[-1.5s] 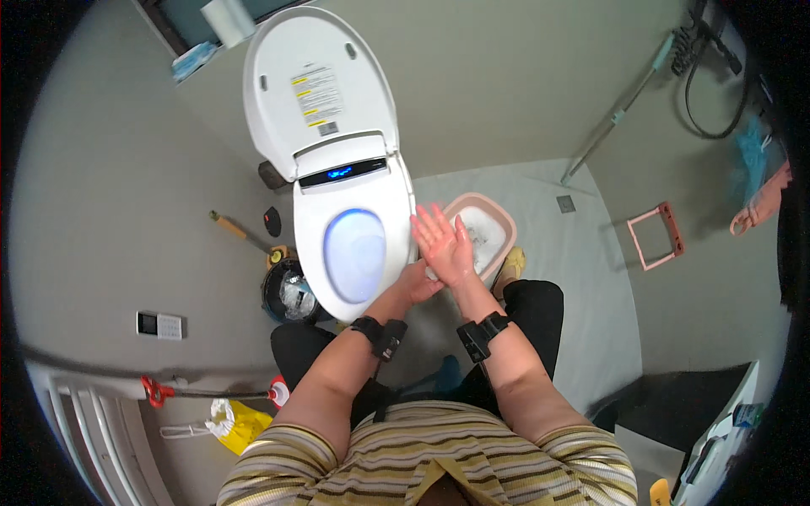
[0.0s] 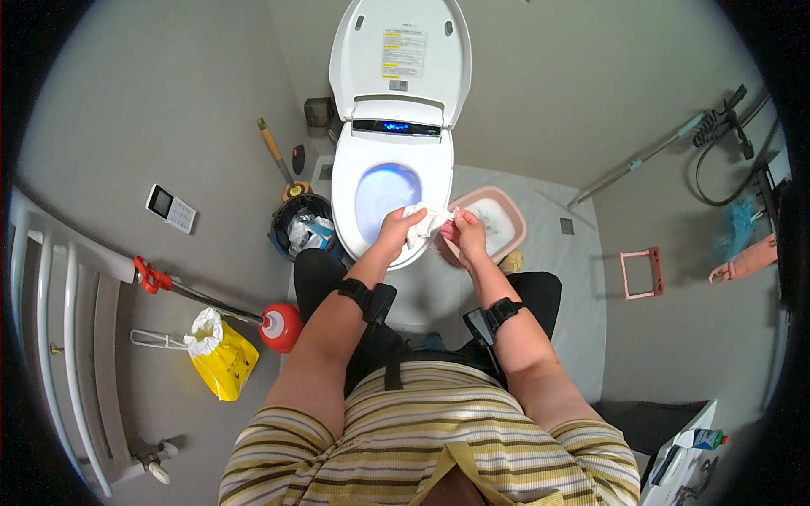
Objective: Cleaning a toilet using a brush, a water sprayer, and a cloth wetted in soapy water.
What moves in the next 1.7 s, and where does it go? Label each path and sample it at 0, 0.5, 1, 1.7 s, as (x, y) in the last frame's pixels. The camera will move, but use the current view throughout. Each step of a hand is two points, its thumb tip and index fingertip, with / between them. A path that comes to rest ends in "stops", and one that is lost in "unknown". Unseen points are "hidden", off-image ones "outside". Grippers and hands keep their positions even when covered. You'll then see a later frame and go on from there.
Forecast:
white cloth: (427, 224) (434, 234) (422, 247) (430, 194)
left hand: (427, 213)/(428, 210) (426, 219)/(431, 215) (411, 220)/(414, 213) (380, 190)/(381, 189)
right hand: (455, 210)/(448, 213) (443, 213)/(444, 202) (439, 233)/(441, 228) (424, 202)/(434, 181)

